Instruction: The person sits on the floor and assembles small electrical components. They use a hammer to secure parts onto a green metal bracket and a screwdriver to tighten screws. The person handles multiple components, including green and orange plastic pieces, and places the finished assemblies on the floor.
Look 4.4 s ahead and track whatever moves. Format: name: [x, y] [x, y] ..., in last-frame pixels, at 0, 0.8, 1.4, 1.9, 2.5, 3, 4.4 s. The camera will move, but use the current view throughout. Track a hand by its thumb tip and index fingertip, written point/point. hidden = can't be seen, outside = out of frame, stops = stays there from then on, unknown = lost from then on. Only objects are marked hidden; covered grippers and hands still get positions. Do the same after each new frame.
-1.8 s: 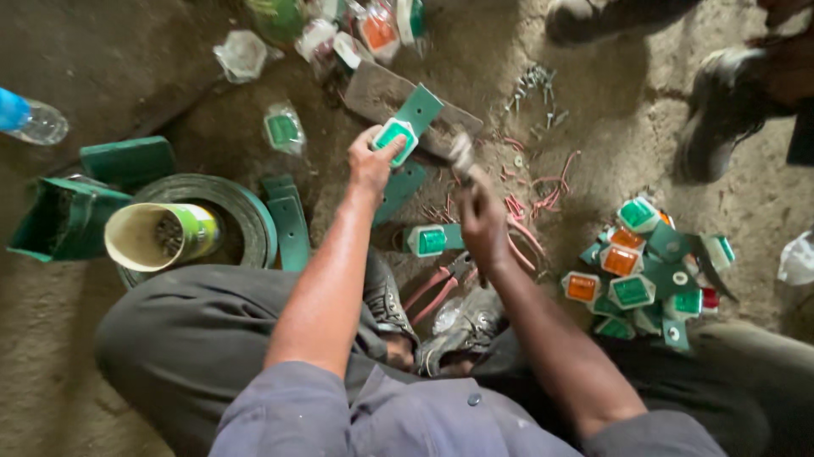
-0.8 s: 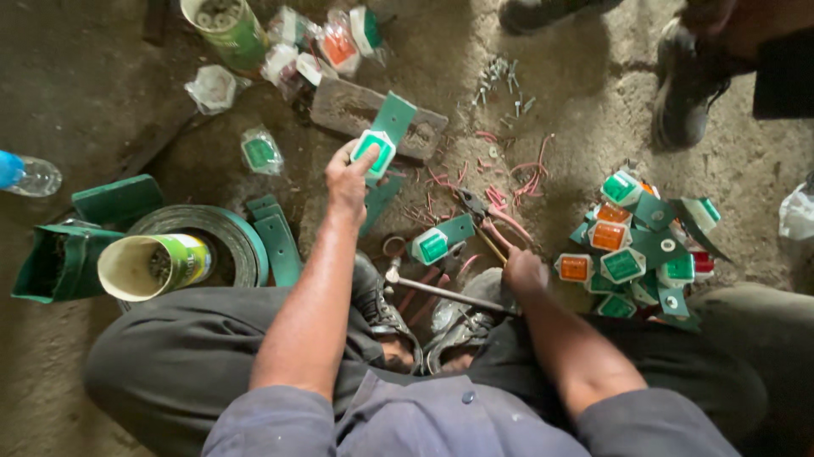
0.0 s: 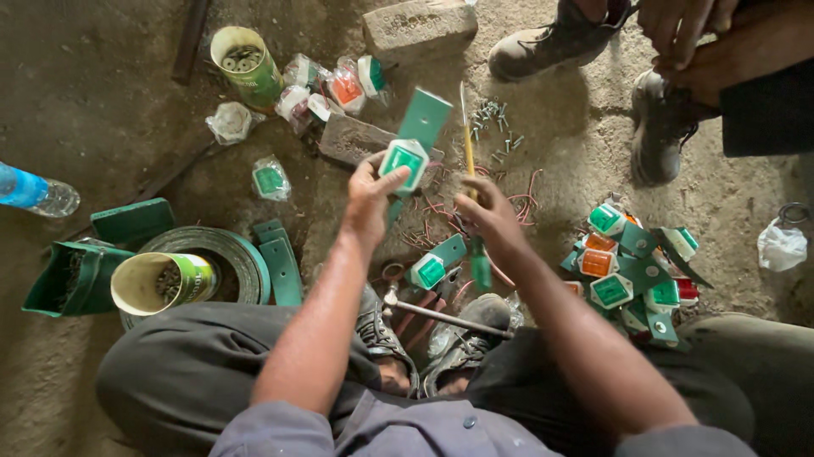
long yellow screwdriver with green handle: [472, 184] [414, 194] [344, 203] [355, 244] [365, 238] [368, 237] [378, 242]
green marker light on green bracket: [413, 143] [426, 140] [414, 155] [407, 154] [421, 142] [427, 133] [430, 127]
left hand: [405, 170]/[398, 152] [410, 226]/[413, 222] [325, 273]/[317, 249] [344, 294]/[338, 278] [345, 293]/[340, 276] [342, 302]/[327, 273] [352, 298]/[357, 281]
right hand: [461, 204]/[463, 188] [425, 151]/[415, 140] [421, 183]/[432, 148] [403, 182]/[420, 157] [404, 164]/[419, 145] [404, 158]/[423, 136] [404, 148]/[429, 131]

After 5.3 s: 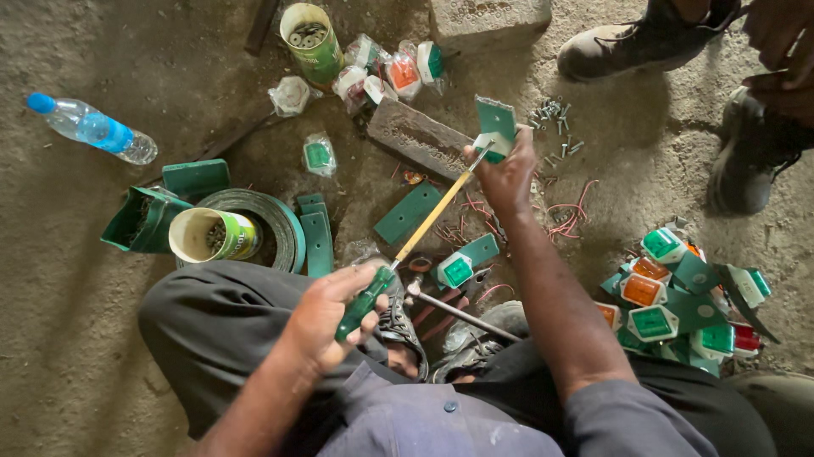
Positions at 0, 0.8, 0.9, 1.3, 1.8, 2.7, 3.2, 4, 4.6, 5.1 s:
long yellow screwdriver with green handle: [415, 239] [415, 231] [419, 229] [420, 230] [408, 221] [405, 218] [419, 231] [412, 230] [401, 219] [398, 223]
left hand: [373, 274]/[387, 271] [375, 266]/[373, 247] [377, 266]/[379, 254] [375, 270]/[377, 253] [375, 271]/[373, 251] [366, 276]/[366, 252] [381, 277]/[381, 255] [373, 279]/[374, 255] [364, 270]/[361, 243] [364, 277]/[356, 250]
right hand: [467, 149]/[495, 134] [475, 143]/[508, 133] [475, 144]/[507, 133] [473, 144]/[505, 132] [473, 146]/[506, 132] [470, 144]/[504, 132] [470, 145]/[505, 133] [466, 149]/[505, 136] [459, 153]/[499, 142] [452, 155]/[491, 143]

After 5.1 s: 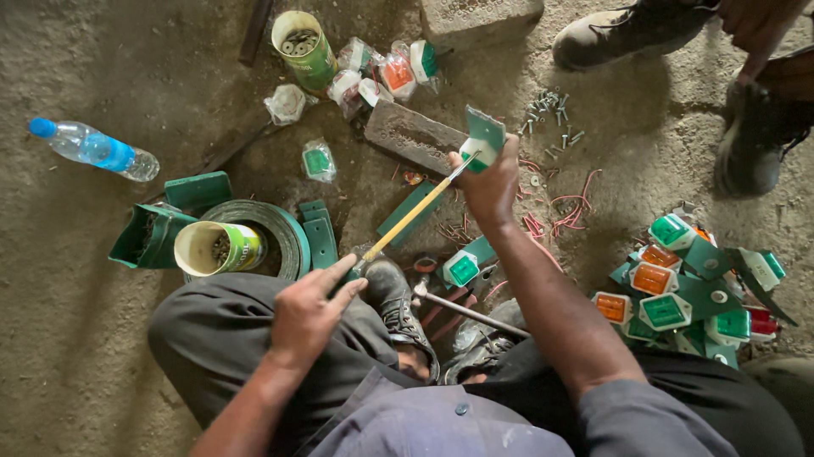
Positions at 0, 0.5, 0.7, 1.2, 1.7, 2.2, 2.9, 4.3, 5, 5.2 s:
long yellow screwdriver with green handle: [396, 230] [444, 301] [444, 311] [432, 317] [438, 291] [481, 220] [455, 183] [430, 231] [430, 209] [427, 218]
green marker light on green bracket: [482, 141] [454, 171] [453, 175] [427, 173] [399, 171] [395, 118] [393, 91] [364, 134] stops
left hand: [363, 286]/[354, 260] [456, 366]/[457, 358] [417, 264]/[408, 240] [438, 180]/[442, 160] [409, 160]/[410, 158] [416, 95]/[395, 107] [414, 68]/[389, 81] [368, 114]/[361, 134] [363, 108]/[358, 124] [366, 111]/[357, 128]
right hand: [449, 156]/[488, 141] [437, 199]/[453, 155] [434, 208]/[451, 162] [421, 212]/[457, 166] [449, 380]/[451, 351] [516, 281]/[518, 244] [482, 226]/[479, 199] [468, 251]/[461, 265] [461, 252]/[468, 249] [456, 253]/[461, 257]

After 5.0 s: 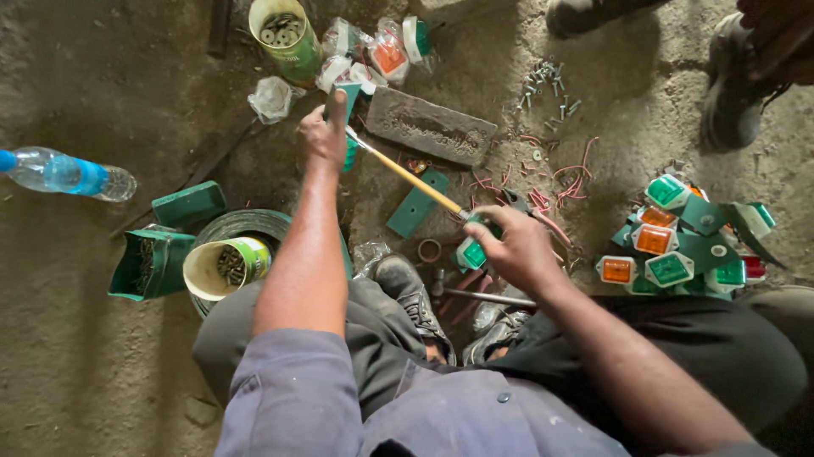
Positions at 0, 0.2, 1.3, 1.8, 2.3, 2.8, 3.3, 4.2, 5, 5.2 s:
long yellow screwdriver with green handle: [431, 192] [428, 201] [426, 201] [424, 193] [422, 184] [422, 180] [416, 192] [430, 189] [420, 206] [424, 202]
green marker light on green bracket: [346, 124] [346, 123] [337, 122] [324, 123] [322, 117] [324, 115] [325, 122] [335, 121] [342, 119] [341, 115]
left hand: [345, 95]/[340, 112] [348, 97]/[339, 116] [341, 95]/[324, 115] [325, 90]/[318, 114] [318, 85]/[313, 113] [315, 84]/[317, 109] [310, 89]/[320, 117] [322, 87]/[332, 109] [337, 92]/[339, 106] [336, 88]/[340, 105]
right hand: [469, 230]/[474, 226] [463, 232]/[467, 234] [461, 233]/[460, 225] [458, 227]/[454, 209] [460, 226]/[455, 201] [465, 222]/[458, 190] [461, 223]/[446, 203] [470, 231]/[462, 200] [461, 251]/[448, 223] [470, 248]/[462, 213]

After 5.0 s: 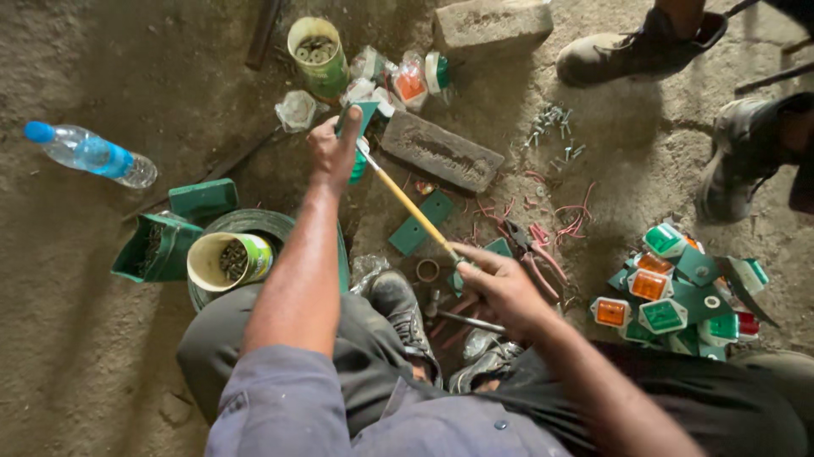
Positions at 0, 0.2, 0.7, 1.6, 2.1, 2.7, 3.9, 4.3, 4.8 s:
long yellow screwdriver with green handle: [425, 222] [429, 219] [418, 227] [522, 138] [527, 135] [517, 154] [507, 184] [485, 231] [485, 232]
green marker light on green bracket: [357, 137] [358, 133] [352, 127] [440, 153] [479, 216] [472, 233] [414, 166] [401, 155] [404, 156]
left hand: [358, 111]/[356, 126] [358, 107]/[357, 125] [349, 100]/[349, 116] [428, 157]/[441, 139] [455, 208]/[469, 192] [448, 219]/[465, 207] [437, 181]/[409, 146] [426, 168]/[390, 128] [431, 168]/[397, 130]
right hand: [460, 268]/[449, 242] [469, 267]/[463, 233] [459, 270]/[441, 261] [491, 165]/[479, 164] [505, 174]/[500, 167] [495, 187]/[495, 181] [510, 237]/[513, 223] [514, 290]/[521, 262] [512, 289]/[518, 260]

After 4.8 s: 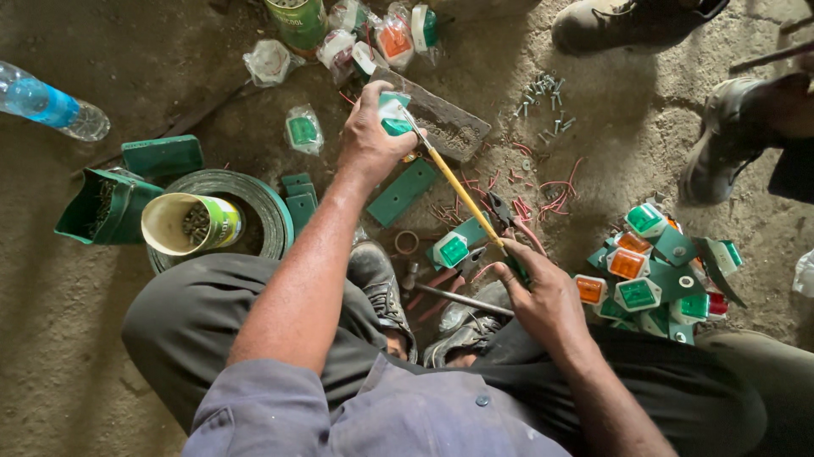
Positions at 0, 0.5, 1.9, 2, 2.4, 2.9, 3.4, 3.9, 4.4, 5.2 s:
green marker light on green bracket: [393, 116] [395, 119] [381, 117] [385, 116] [388, 118] [387, 123] [391, 128] [388, 127] [387, 131] [380, 131]
left hand: [421, 133]/[388, 85] [418, 136]/[391, 91] [397, 132]/[396, 106] [395, 132]/[390, 85] [402, 133]/[392, 93] [398, 132]/[389, 106] [402, 136]/[391, 113] [404, 136]/[391, 115] [403, 138]/[391, 122] [393, 139]/[388, 124]
right hand: [496, 268]/[505, 239] [498, 271]/[505, 241] [499, 253]/[507, 229] [501, 256]/[509, 230] [502, 262]/[510, 236] [500, 265]/[510, 237] [506, 259]/[514, 230] [510, 258]/[518, 229] [520, 256]/[520, 231] [508, 262]/[516, 239]

